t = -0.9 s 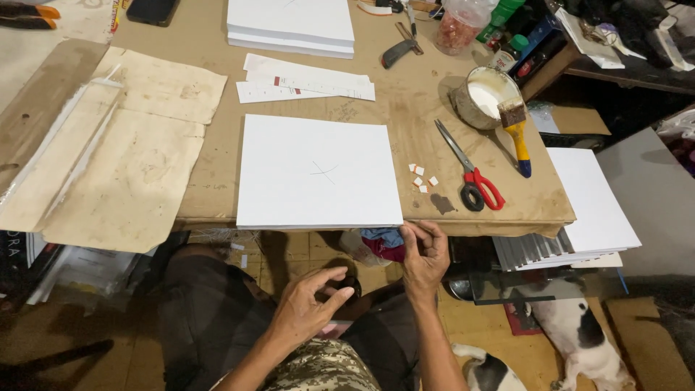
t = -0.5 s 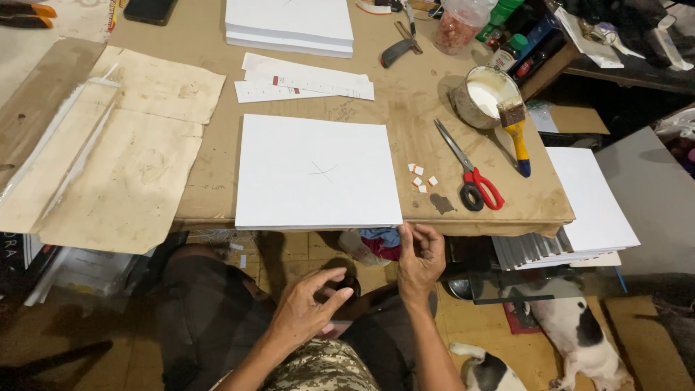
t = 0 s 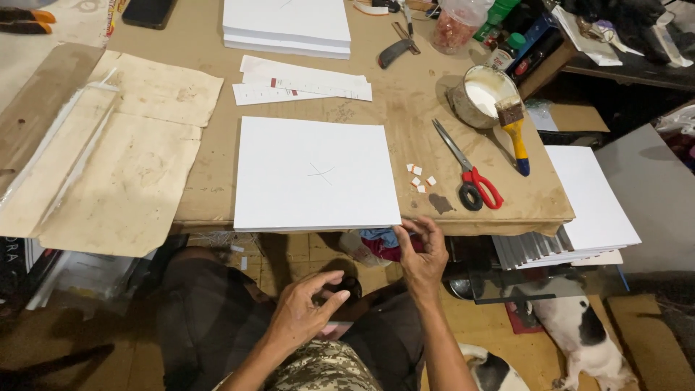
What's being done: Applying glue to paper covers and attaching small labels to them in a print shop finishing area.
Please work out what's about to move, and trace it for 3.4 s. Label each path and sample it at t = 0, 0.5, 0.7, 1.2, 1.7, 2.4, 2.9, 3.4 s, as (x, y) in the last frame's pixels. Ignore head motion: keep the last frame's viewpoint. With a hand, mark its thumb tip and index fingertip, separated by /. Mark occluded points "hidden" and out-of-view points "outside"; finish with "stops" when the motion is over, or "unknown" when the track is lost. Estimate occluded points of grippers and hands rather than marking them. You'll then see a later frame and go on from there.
small white square label: (431, 180) (431, 180) (431, 180) (432, 174) (382, 256) (356, 266) (327, 285) (236, 238)
left hand: (346, 292)/(343, 271) (348, 292)/(346, 273) (345, 292)/(344, 270) (348, 293)/(350, 266) (381, 263)/(385, 248) (352, 275)/(355, 256) (317, 281)/(322, 277) (235, 245)/(237, 235)
right hand: (397, 230)/(414, 218) (396, 229)/(412, 217) (426, 215)/(436, 204) (436, 180)/(434, 167) (396, 251)/(399, 225) (368, 268)/(380, 248) (354, 286)/(360, 252) (494, 180)/(499, 176)

